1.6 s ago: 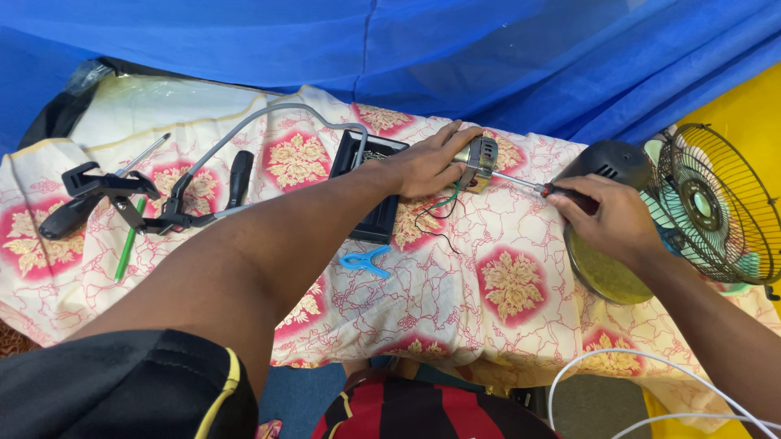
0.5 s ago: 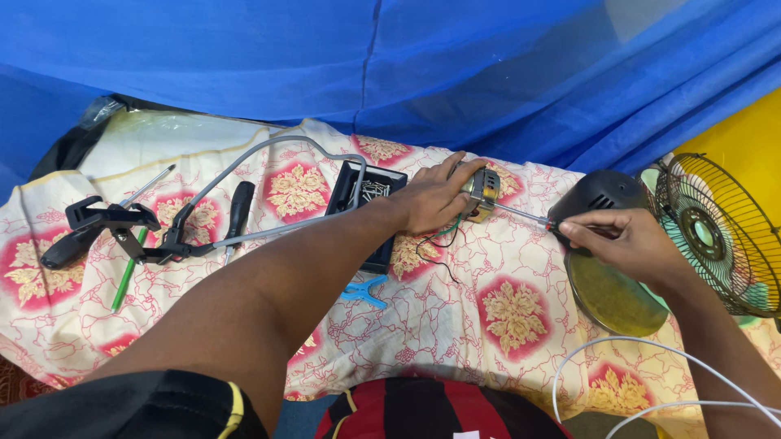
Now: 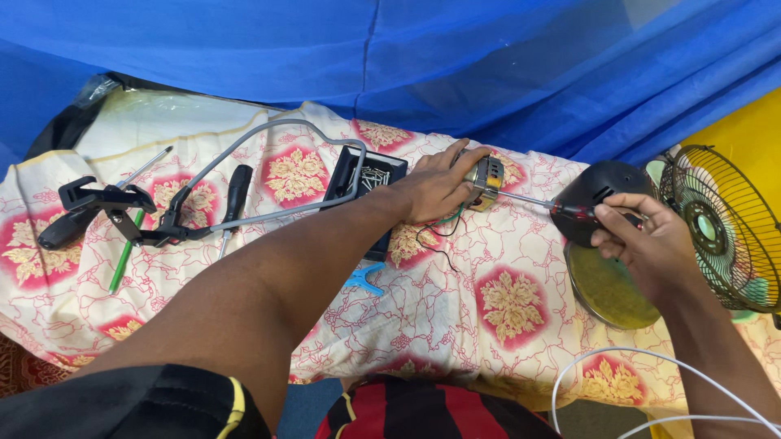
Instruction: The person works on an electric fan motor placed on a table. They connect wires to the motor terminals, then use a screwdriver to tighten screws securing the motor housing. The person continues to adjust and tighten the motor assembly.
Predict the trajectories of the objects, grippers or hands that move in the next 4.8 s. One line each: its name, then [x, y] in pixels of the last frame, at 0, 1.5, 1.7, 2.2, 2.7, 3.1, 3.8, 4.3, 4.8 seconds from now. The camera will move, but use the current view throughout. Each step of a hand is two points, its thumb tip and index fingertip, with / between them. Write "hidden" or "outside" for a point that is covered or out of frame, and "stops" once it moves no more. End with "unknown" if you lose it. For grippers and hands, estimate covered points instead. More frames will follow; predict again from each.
red and black screwdriver: [558, 209] [560, 207] [560, 205] [561, 207] [563, 201] [554, 210] [552, 219] [550, 223] [534, 229]
right hand: [607, 214]/[606, 206] [622, 204]/[603, 213] [623, 208]/[613, 202] [635, 201]/[608, 203] [625, 187]/[612, 200] [611, 205]/[592, 200] [585, 232]/[576, 232] [578, 228]/[575, 236] [569, 230]/[562, 233]

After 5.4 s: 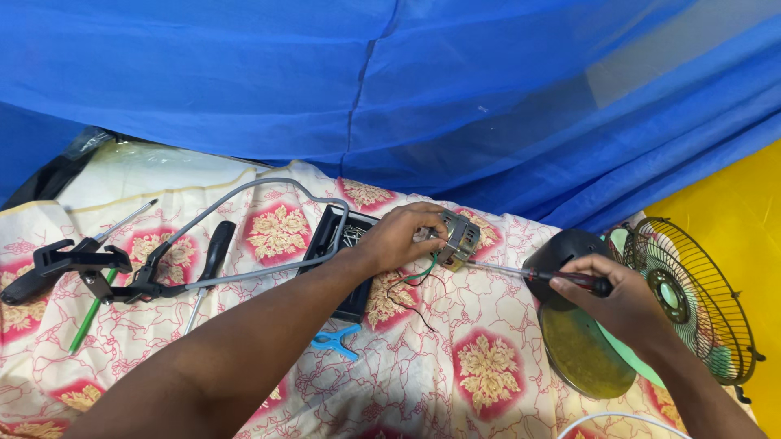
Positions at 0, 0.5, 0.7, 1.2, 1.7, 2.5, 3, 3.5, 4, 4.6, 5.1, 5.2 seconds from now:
metal fan motor with wires: [458, 239] [453, 235] [454, 232] [454, 235] [452, 234] [444, 226] [444, 225] [445, 226] [449, 232] stops
red and black screwdriver: [535, 274] [522, 262] [521, 264] [523, 262] [517, 271] [497, 260] [502, 261] [505, 258] [508, 261] stops
left hand: [443, 247]/[442, 236] [438, 241]/[438, 231] [438, 241]/[438, 226] [439, 241]/[438, 230] [451, 253]/[437, 228] [439, 238]/[424, 220] [440, 233]/[423, 215] [442, 233]/[426, 215] [431, 237]/[431, 222] stops
right hand: [557, 288]/[559, 280] [537, 283]/[541, 259] [538, 285]/[540, 263] [541, 283]/[542, 263] [536, 292]/[536, 275] [510, 278]/[508, 256] [514, 280]/[512, 256] [515, 279]/[514, 252] [528, 271]/[516, 259] [526, 281]/[528, 268] [525, 289]/[531, 278] [528, 287]/[528, 274]

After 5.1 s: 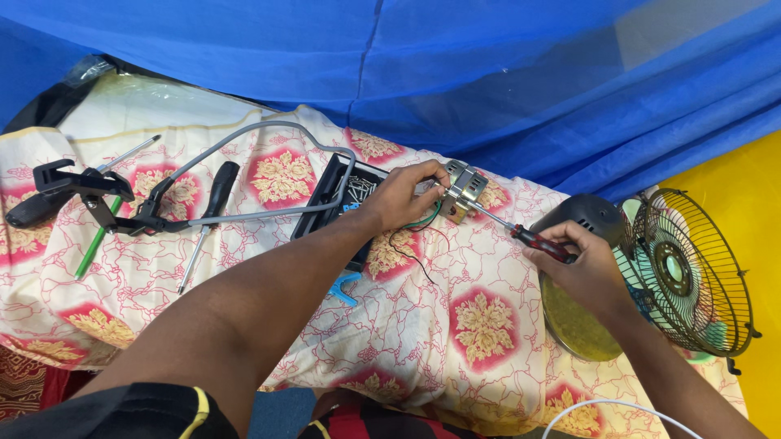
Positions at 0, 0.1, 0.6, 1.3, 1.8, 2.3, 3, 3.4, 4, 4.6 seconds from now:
right hand: [530, 254]/[537, 245] [534, 252]/[535, 241] [538, 249]/[539, 240] [543, 244]/[539, 245] [524, 256]/[537, 249] [521, 255]/[531, 241] [528, 247]/[524, 246] [521, 262]/[529, 246] [525, 248]/[518, 249] [526, 245]/[529, 249]

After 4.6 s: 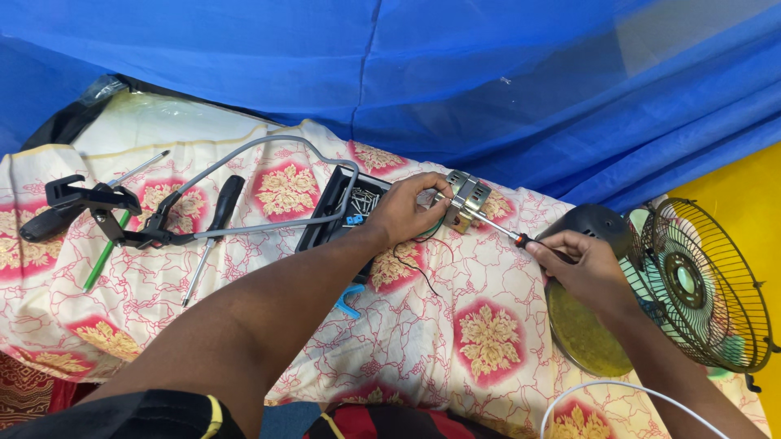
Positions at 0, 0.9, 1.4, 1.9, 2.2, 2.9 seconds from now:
right hand: [532, 253]/[535, 257] [535, 254]/[534, 269] [550, 239]/[548, 263] [542, 250]/[541, 265] [535, 266]/[544, 253] [536, 264]/[540, 252]

